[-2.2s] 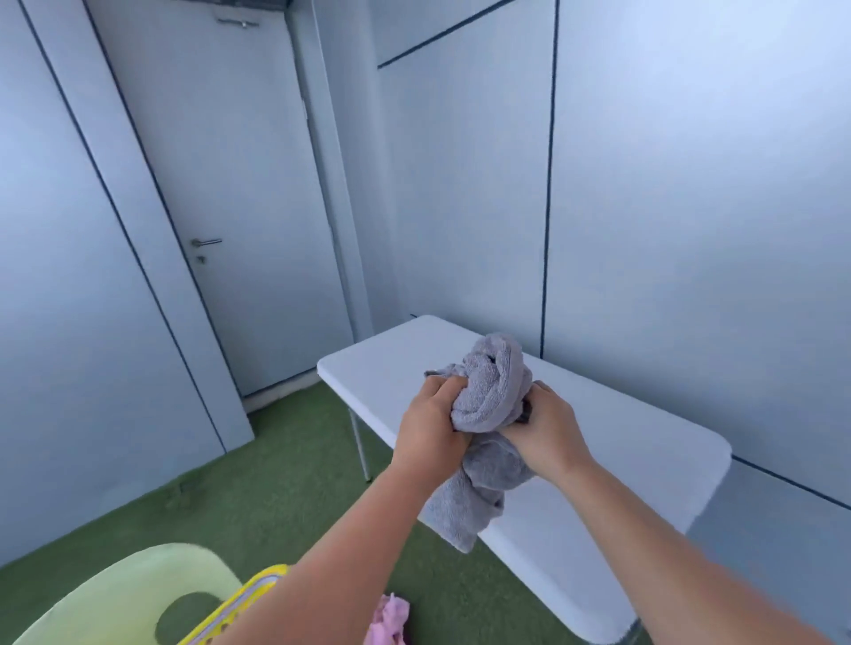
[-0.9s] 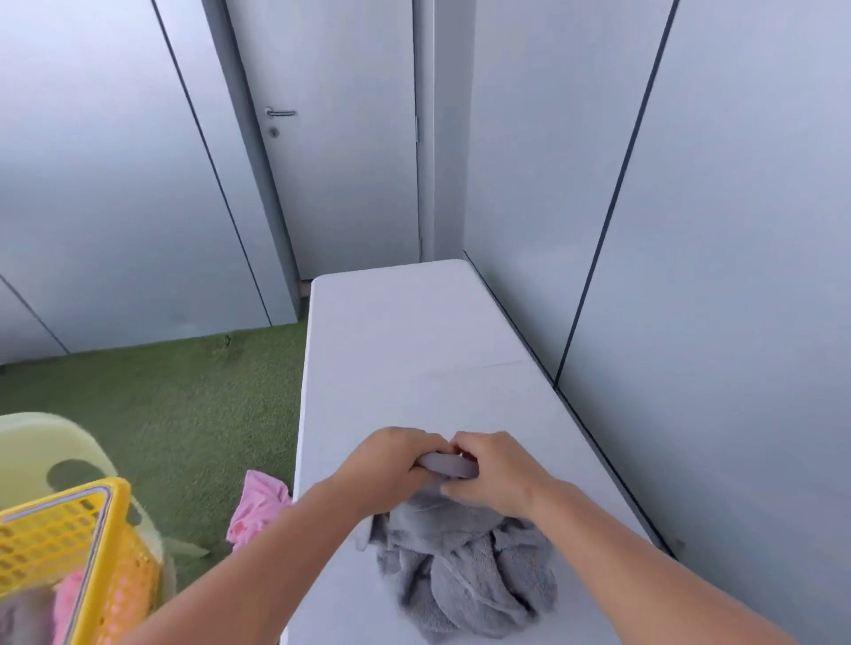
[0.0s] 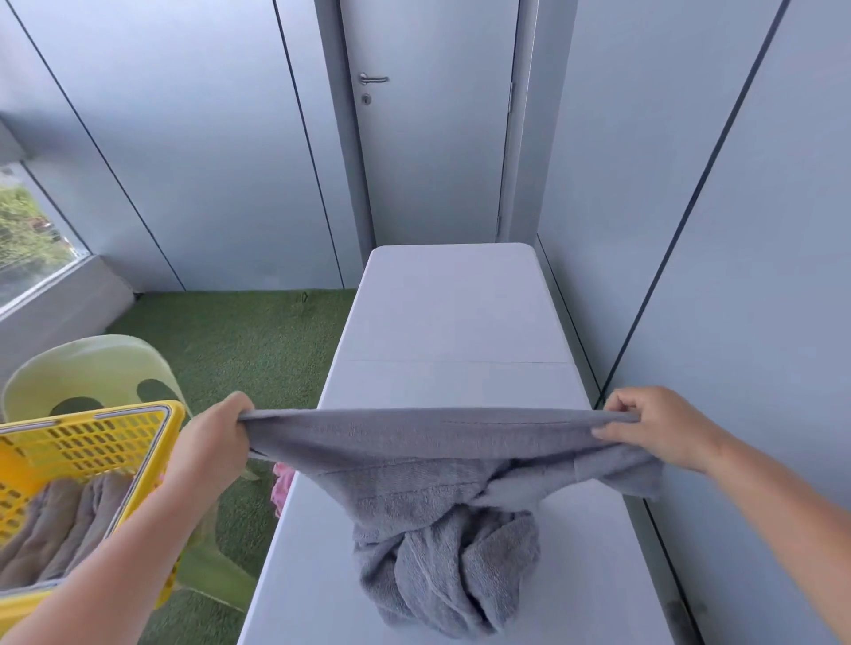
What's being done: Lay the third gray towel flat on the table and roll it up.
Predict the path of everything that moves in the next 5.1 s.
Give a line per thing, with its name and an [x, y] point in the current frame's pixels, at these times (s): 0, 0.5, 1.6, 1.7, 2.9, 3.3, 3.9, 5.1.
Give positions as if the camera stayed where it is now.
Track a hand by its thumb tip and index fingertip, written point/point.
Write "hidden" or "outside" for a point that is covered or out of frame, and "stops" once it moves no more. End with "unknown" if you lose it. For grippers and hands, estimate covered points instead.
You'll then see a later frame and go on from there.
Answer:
large gray towel: [445, 505] [455, 532] [459, 169] [467, 157] [452, 368] [449, 386] [454, 404] [456, 412]
left hand: [228, 431]/[245, 429] [343, 519]/[318, 531] [299, 105]/[293, 97] [261, 104]/[269, 91] [200, 588]/[225, 558] outside/[206, 636] outside outside
right hand: [597, 433]/[616, 435] [555, 503]/[582, 514] [665, 73]/[656, 53] [687, 76]/[678, 52] [676, 623]/[652, 571] outside outside outside

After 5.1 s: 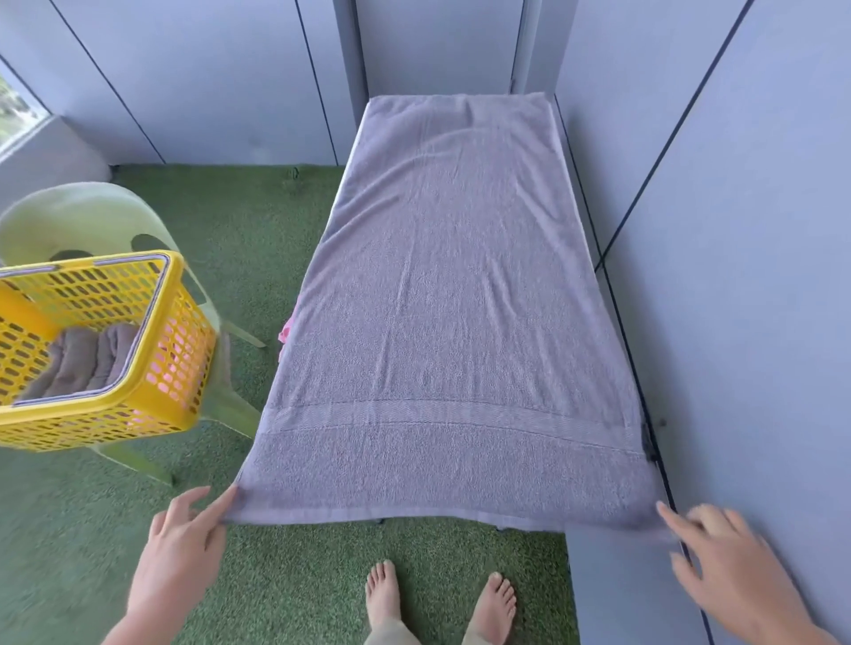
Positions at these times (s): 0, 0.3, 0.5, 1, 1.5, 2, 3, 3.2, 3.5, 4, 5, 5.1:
left hand: [214, 536]/[233, 494] [391, 447]/[393, 407] [424, 429]/[429, 392] [356, 360]/[356, 338] [319, 337]/[315, 327] [428, 294]/[431, 274] [309, 450]/[313, 420] [349, 504]/[352, 451] [423, 519]/[430, 483] [440, 478]/[431, 471] [250, 436]/[265, 433] [249, 420]/[261, 414]
right hand: [692, 597]/[675, 536] [500, 464]/[507, 413] [452, 452]/[458, 403] [513, 375]/[532, 344] [574, 348]/[588, 338] [456, 311]/[461, 283] [596, 461]/[600, 438] [560, 512]/[570, 472] [463, 525]/[455, 483] [456, 487]/[452, 473] [673, 457]/[653, 458] [661, 439]/[647, 435]

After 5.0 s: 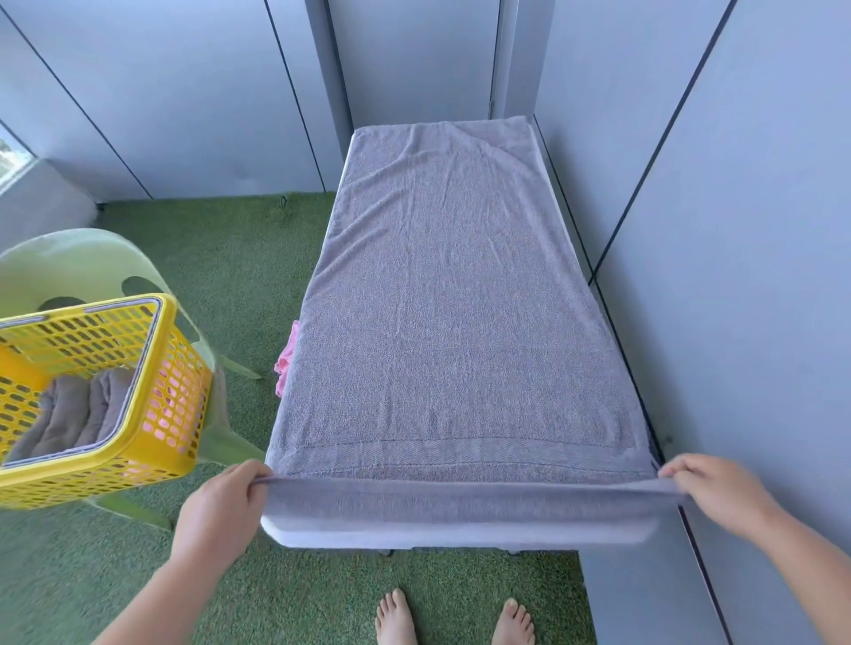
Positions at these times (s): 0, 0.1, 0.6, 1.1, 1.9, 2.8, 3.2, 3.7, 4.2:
left hand: [254, 488]/[269, 484] [252, 470]/[263, 462] [388, 527]/[408, 494] [256, 468]/[265, 469] [271, 485]/[275, 475] [278, 444]/[286, 444] [288, 462]/[293, 438] [289, 423]/[296, 418] [297, 410]/[302, 413]
right hand: [684, 480]/[664, 483] [670, 462]/[655, 459] [521, 518]/[501, 491] [665, 470]/[659, 469] [640, 483]/[640, 477] [626, 432]/[617, 434] [623, 448]/[614, 437] [622, 413]/[610, 407] [599, 409]/[597, 417]

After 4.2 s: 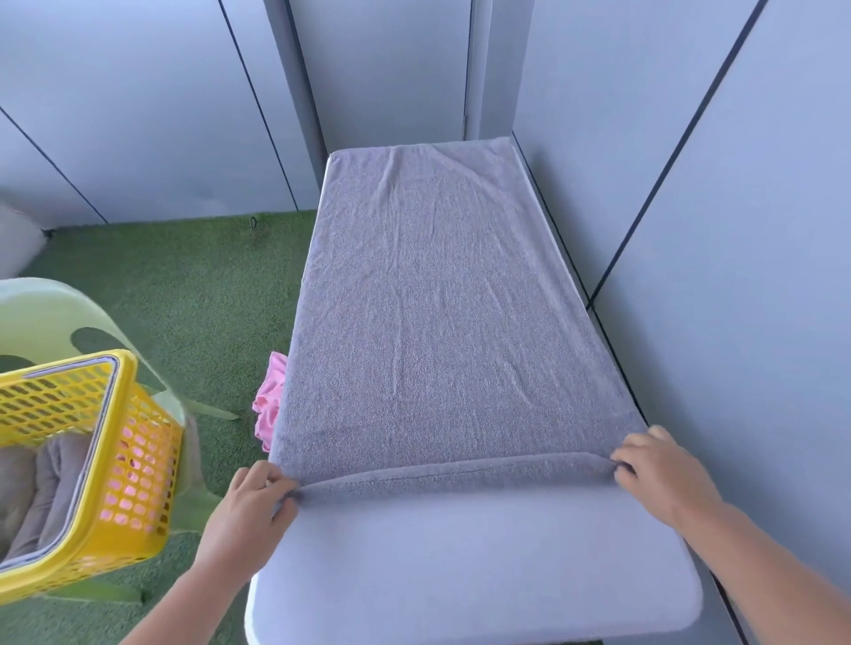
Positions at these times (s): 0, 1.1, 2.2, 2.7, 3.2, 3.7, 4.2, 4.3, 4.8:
large gray towel: [441, 330] [447, 322] [448, 307] [449, 314] [448, 308] [448, 312] [449, 321] stops
left hand: [287, 499]/[292, 497] [284, 467]/[294, 464] [299, 472]/[308, 443] [296, 452]/[300, 455] [309, 455]/[310, 446] [295, 449]/[308, 434] [300, 458]/[300, 460] [301, 455]/[302, 459] [310, 456]/[312, 438]
right hand: [624, 469]/[622, 478] [617, 434]/[604, 438] [615, 433]/[596, 412] [604, 419]/[598, 430] [608, 436]/[613, 434] [617, 418]/[598, 408] [607, 434]/[618, 438] [607, 429]/[617, 438] [607, 448]/[597, 434]

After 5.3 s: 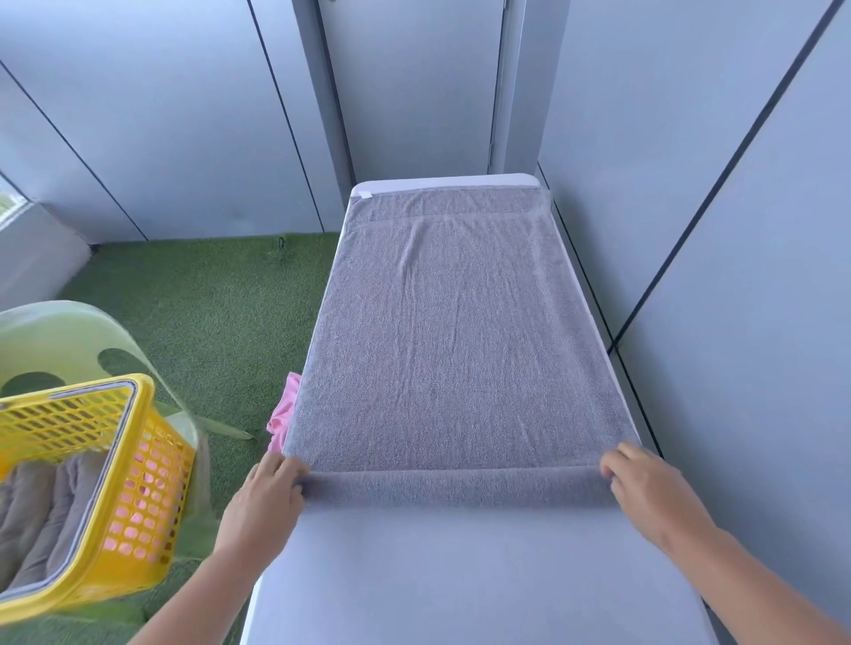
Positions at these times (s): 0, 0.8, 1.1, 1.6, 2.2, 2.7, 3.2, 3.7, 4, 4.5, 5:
large gray towel: [460, 379] [459, 392] [461, 390] [461, 402] [459, 407] [460, 405] [462, 423] stops
left hand: [292, 496]/[302, 483] [297, 502]/[308, 492] [304, 528]/[316, 491] [298, 506]/[312, 490] [304, 520]/[291, 527] [305, 514]/[326, 478] [311, 506]/[313, 504] [311, 515]/[312, 507] [313, 501]/[317, 494] [317, 508]/[322, 487] [306, 488]/[317, 476]
right hand: [630, 488]/[617, 487] [632, 492]/[622, 498] [645, 536]/[623, 504] [626, 498]/[616, 502] [629, 528]/[638, 521] [629, 523]/[609, 490] [629, 517]/[629, 518] [628, 521]/[622, 511] [621, 488]/[625, 507] [628, 530]/[622, 510] [632, 500]/[614, 481]

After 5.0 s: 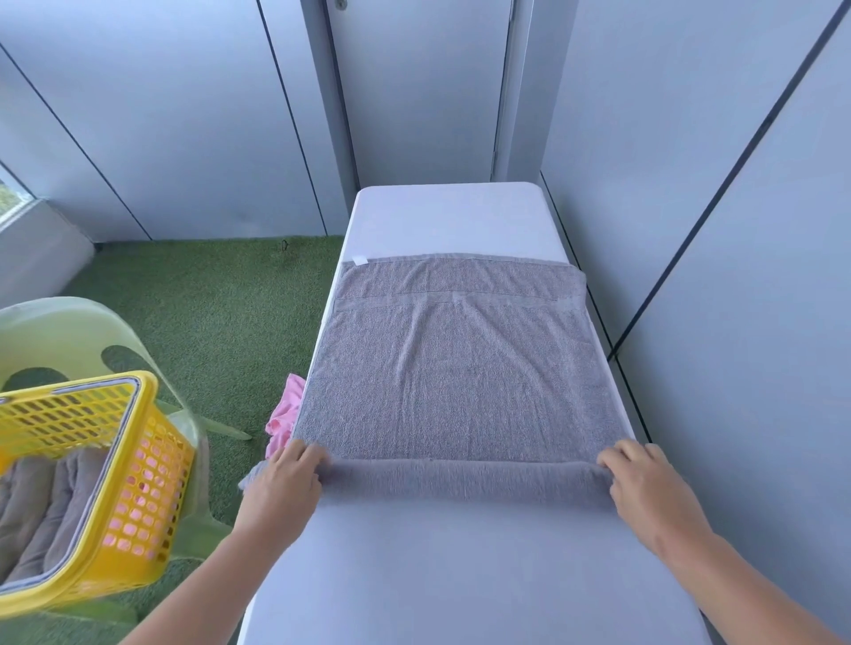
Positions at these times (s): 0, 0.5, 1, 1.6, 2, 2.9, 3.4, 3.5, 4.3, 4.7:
large gray towel: [460, 426] [462, 425] [462, 433] [460, 436] [477, 428] [487, 424] [475, 424] [479, 421] [480, 395] [498, 365]
left hand: [307, 486]/[318, 474] [319, 491]/[316, 490] [336, 476]/[336, 469] [597, 537]/[601, 489] [624, 515]/[628, 518] [628, 526]/[654, 523] [635, 576]/[636, 559] [628, 593]/[627, 575] [638, 444]/[644, 452] [634, 414]/[638, 415]
right hand: [629, 504]/[612, 485] [613, 489]/[607, 483] [616, 497]/[632, 457] [657, 551]/[691, 523] [640, 535]/[664, 541] [693, 512]/[689, 519] [706, 535]/[732, 554] [731, 563]/[749, 583] [627, 478]/[637, 471] [649, 466]/[655, 471]

